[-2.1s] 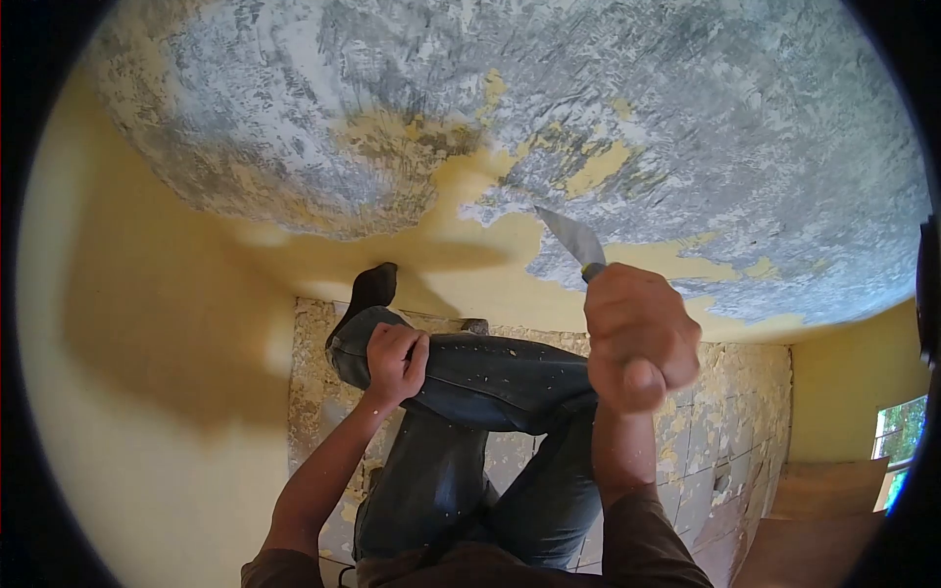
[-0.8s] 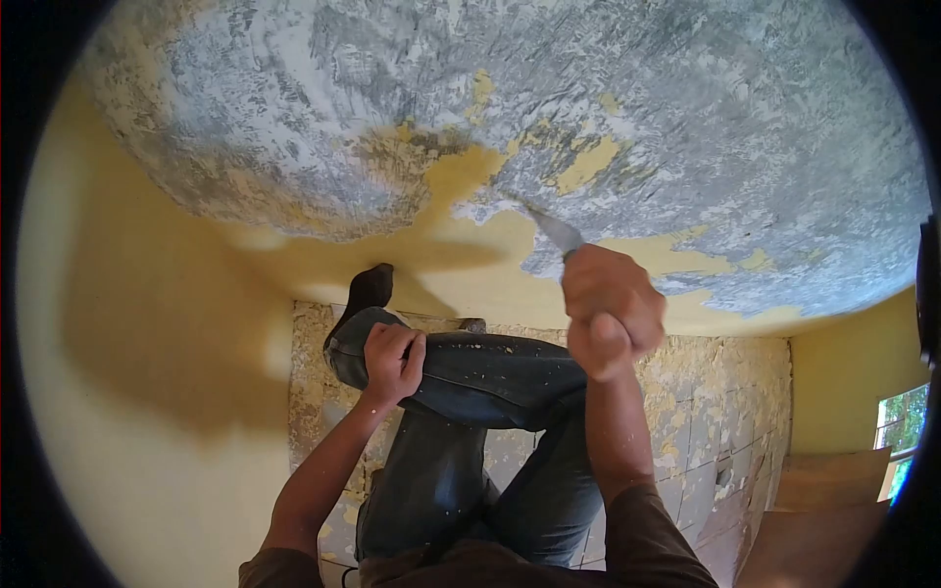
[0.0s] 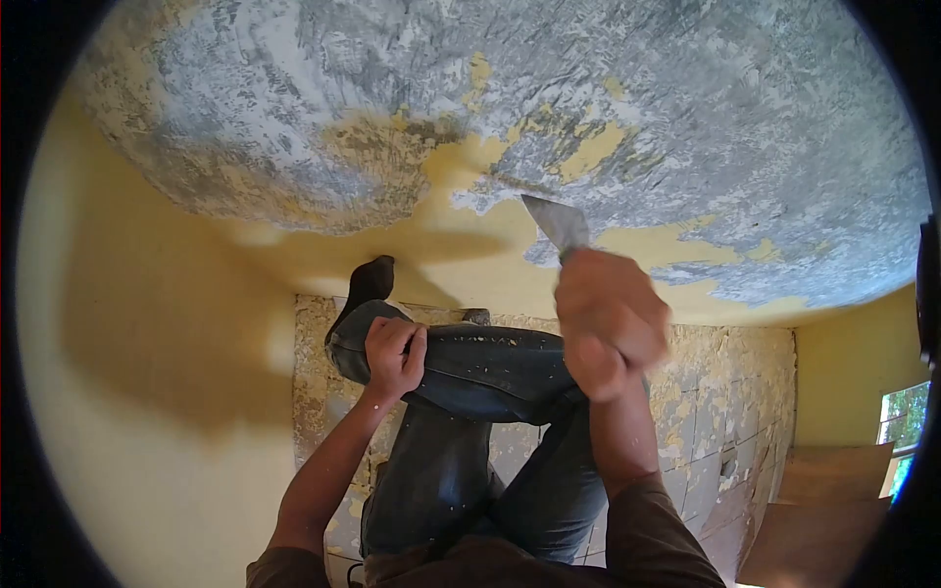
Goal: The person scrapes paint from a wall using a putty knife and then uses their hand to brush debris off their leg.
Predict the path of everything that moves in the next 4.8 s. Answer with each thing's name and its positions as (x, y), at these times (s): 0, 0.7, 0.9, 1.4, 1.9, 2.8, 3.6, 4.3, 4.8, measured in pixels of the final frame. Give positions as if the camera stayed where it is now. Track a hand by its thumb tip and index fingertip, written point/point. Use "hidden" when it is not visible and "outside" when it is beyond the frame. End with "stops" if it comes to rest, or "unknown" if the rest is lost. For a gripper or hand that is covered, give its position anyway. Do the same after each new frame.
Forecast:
metal putty knife: (565, 232) (560, 231) (560, 232) (552, 237) (543, 228) (542, 238) (526, 225) (539, 235) (519, 234)
right hand: (576, 326)/(577, 327) (594, 310)/(577, 302) (608, 302)/(587, 299) (589, 332)/(578, 328) (578, 289)/(566, 288) (583, 315)/(568, 314) (578, 322)/(558, 307) (563, 308)/(561, 305) (534, 298)/(526, 296)

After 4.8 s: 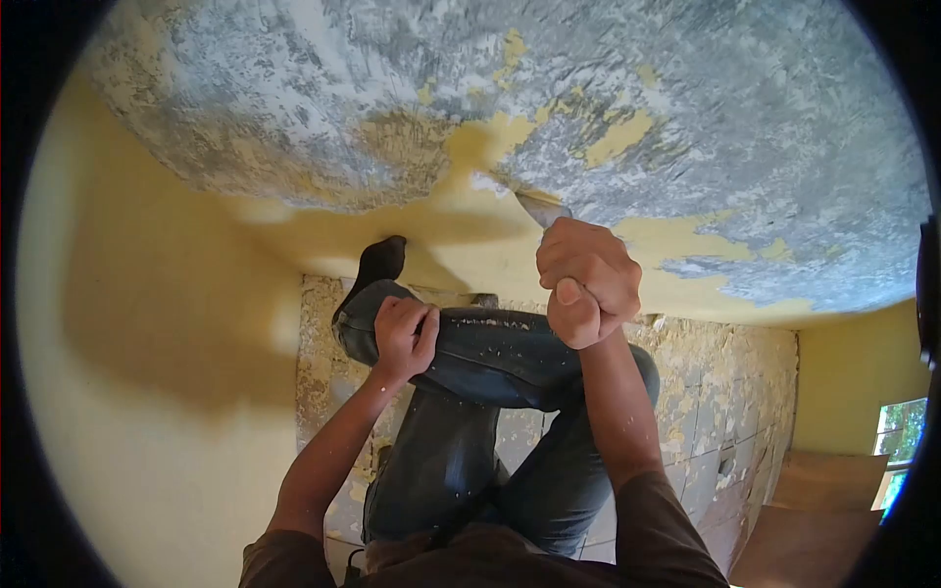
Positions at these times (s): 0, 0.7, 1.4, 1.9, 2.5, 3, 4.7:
metal putty knife: (550, 215) (527, 213) (530, 223) (527, 222) (547, 223) (541, 225) (535, 231)
right hand: (564, 280)/(554, 278) (543, 302)/(542, 300) (542, 308)/(546, 312) (538, 263)/(544, 266) (563, 352)/(583, 358) (546, 251)/(555, 251) (535, 266)/(541, 272)

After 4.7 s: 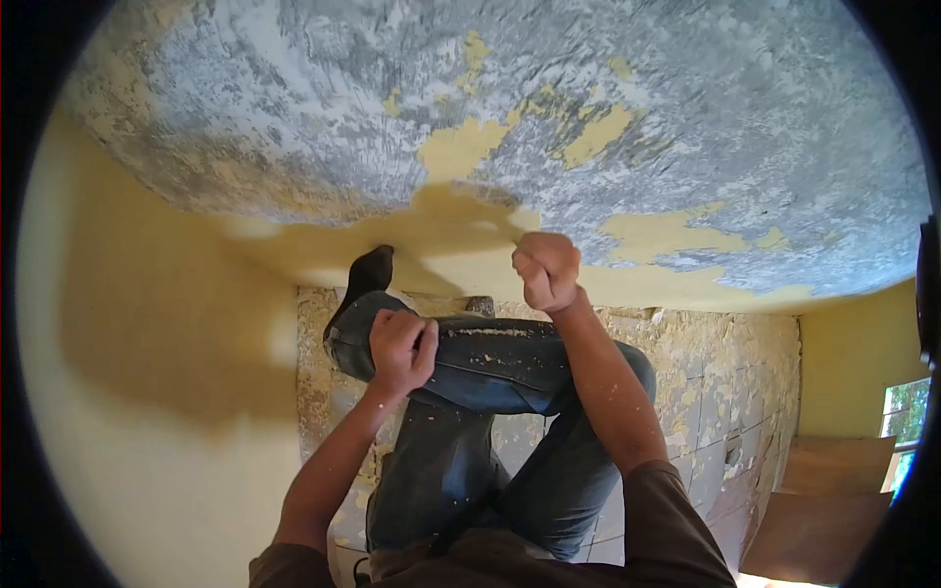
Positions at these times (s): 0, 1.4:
left hand: (432, 324)/(428, 333) (466, 367)/(464, 347)

